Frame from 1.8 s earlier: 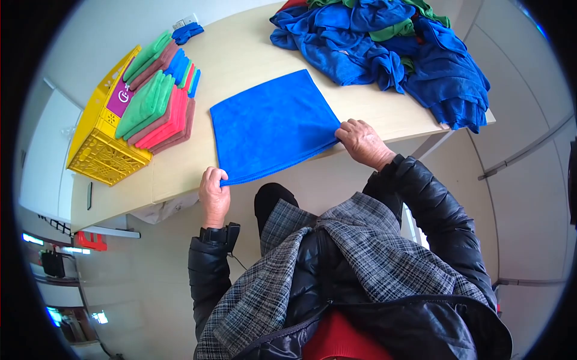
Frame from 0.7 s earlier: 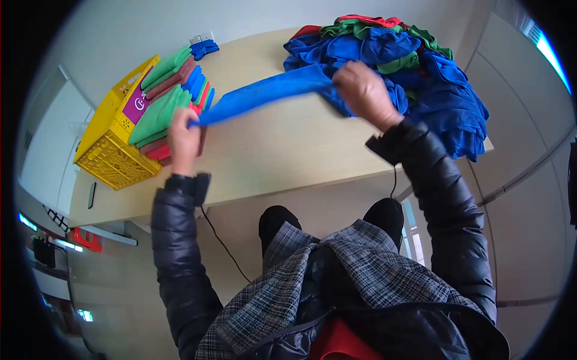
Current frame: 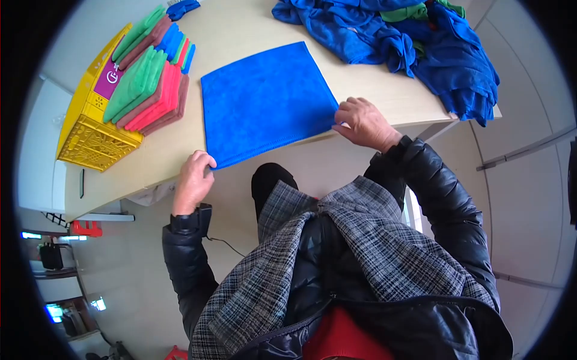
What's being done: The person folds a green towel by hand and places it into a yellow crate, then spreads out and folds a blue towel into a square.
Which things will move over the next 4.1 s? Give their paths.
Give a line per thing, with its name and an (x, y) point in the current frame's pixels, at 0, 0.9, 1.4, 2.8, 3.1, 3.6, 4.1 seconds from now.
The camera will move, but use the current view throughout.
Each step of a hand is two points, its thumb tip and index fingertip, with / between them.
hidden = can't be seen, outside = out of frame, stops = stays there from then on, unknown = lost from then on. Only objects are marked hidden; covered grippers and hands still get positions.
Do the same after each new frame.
blue towel: (267, 103) (274, 94) (281, 95) (272, 94) (271, 94) (269, 93) (261, 99)
left hand: (207, 166)/(209, 161) (255, 101)/(254, 85) (275, 62)/(267, 51) (251, 70)/(240, 59) (237, 75)/(226, 64) (245, 99)/(232, 84) (248, 122)/(238, 104)
right hand: (338, 125)/(338, 119) (279, 137)/(273, 113) (279, 156)/(266, 127) (281, 146)/(267, 124) (282, 145)/(268, 124) (281, 148)/(267, 124) (273, 106)/(274, 84)

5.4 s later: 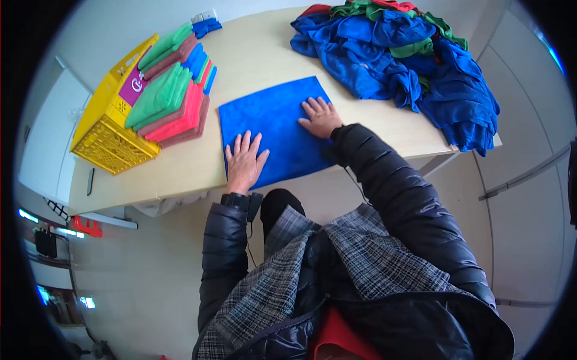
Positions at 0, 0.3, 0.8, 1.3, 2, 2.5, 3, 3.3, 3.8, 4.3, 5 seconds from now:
blue towel: (280, 130) (282, 133) (281, 136) (280, 147) (280, 133) (284, 140) (305, 137) (303, 139) (306, 139) (309, 139) (303, 138)
left hand: (266, 153)/(257, 135) (264, 163)/(255, 143) (245, 188)/(248, 173) (240, 202)/(241, 196) (228, 134)/(224, 131) (234, 154)/(220, 140) (250, 147)/(239, 132) (249, 149)/(238, 137) (301, 172)/(298, 152) (296, 146)/(292, 128) (264, 146)/(253, 130)
right hand: (298, 122)/(303, 103) (317, 132)/(322, 109) (323, 173)/(318, 143) (352, 164)/(341, 153) (318, 105)/(324, 99) (339, 130)/(343, 118) (363, 135)/(367, 124) (362, 135)/(366, 124) (364, 140)/(369, 128) (299, 144)/(301, 126) (338, 131)/(346, 112)

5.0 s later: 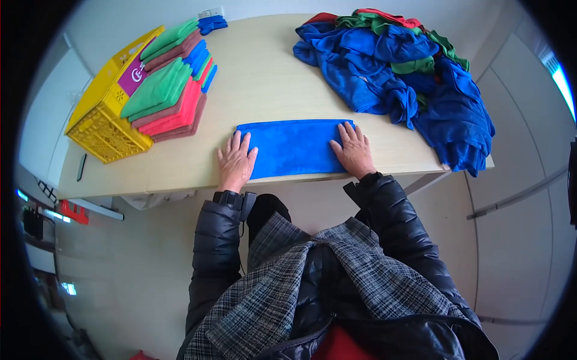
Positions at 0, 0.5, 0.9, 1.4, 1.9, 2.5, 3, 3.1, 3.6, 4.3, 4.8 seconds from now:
blue towel: (295, 147) (297, 148) (297, 147) (299, 148) (301, 146) (302, 147) (300, 146) (297, 146) (291, 147) (293, 153) (278, 154)
left hand: (256, 151)/(246, 134) (295, 158)/(291, 140) (264, 158)/(258, 142) (275, 148)/(273, 131) (281, 144)/(275, 126) (290, 156)/(282, 136) (273, 164)/(263, 145) (257, 160)/(244, 143) (251, 150)/(240, 152) (244, 143)/(249, 141) (223, 143)/(228, 144)
right hand: (331, 142)/(341, 124) (301, 151)/(304, 134) (330, 150)/(333, 133) (321, 141)/(327, 123) (319, 137)/(327, 119) (323, 146)/(330, 126) (326, 154)/(329, 135) (332, 154)/(336, 136) (314, 153)/(313, 134) (297, 153)/(300, 133) (276, 153)/(281, 134)

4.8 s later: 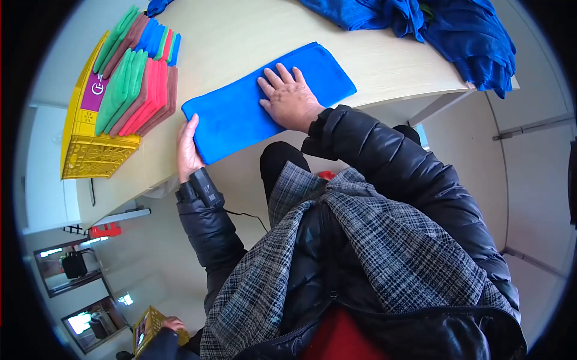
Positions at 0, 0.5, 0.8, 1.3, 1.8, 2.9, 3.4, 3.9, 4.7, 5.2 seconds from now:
blue towel: (263, 101) (293, 79) (321, 73) (314, 78) (315, 77) (301, 79) (296, 84) (292, 83) (293, 81) (298, 79)
left hand: (194, 114)/(203, 110) (258, 40)/(259, 48) (326, 51)/(315, 59) (279, 57)/(278, 66) unknown
right hand: (261, 100)/(261, 77) (282, 116)/(279, 96) (300, 141)/(294, 122) (308, 137)/(297, 117) (307, 142)/(297, 120) (312, 69)/(317, 48) (295, 74)/(296, 51) (296, 74)/(298, 51) (299, 75)/(300, 52) (277, 97)/(272, 73)

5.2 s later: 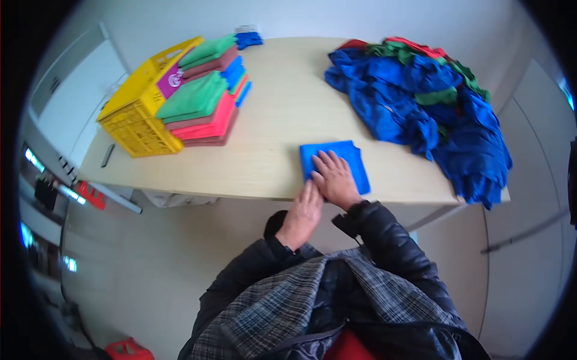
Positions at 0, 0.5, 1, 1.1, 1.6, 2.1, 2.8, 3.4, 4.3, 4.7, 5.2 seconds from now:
left hand: (314, 207)/(317, 187) (313, 212)/(313, 193) (332, 165)/(322, 152) (334, 165)/(323, 150) (339, 173)/(325, 152) (346, 196)/(331, 164) (334, 184)/(326, 160) (328, 182)/(325, 161) (326, 183)/(320, 162) (328, 172)/(320, 153) (327, 171)/(317, 153)
right hand: (314, 176)/(318, 156) (328, 174)/(330, 156) (329, 167)/(330, 150) (329, 167)/(331, 150) (330, 170)/(332, 152) (337, 167)/(339, 151) (332, 165)/(336, 148) (346, 164)/(352, 149) (341, 164)/(346, 147) (331, 177)/(334, 159) (349, 168)/(352, 151)

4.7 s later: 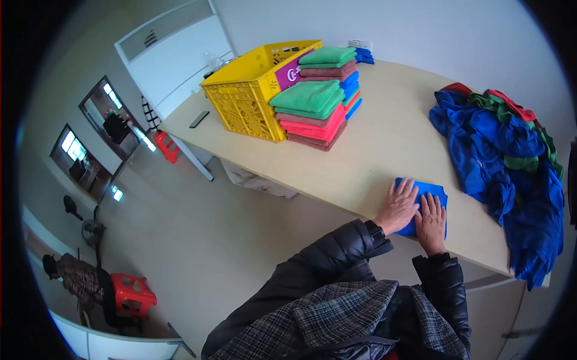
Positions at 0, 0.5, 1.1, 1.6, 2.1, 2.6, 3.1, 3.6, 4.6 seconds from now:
blue towel: (419, 208) (419, 208) (420, 209) (410, 201) stops
left hand: (417, 209)/(415, 188) (416, 207)/(413, 188) (405, 201)/(404, 186) (391, 204)/(390, 189) (410, 203)/(410, 185) (410, 204)/(410, 184) (412, 199)/(414, 182) (406, 191)/(405, 174) (398, 200)/(397, 183)
right hand: (418, 214)/(425, 198) (435, 210)/(441, 196) (434, 230)/(441, 221) (417, 202)/(426, 188) (410, 203)/(422, 188) (431, 204)/(443, 193) (411, 207)/(422, 193) (416, 221)/(428, 206) (417, 218)/(426, 205)

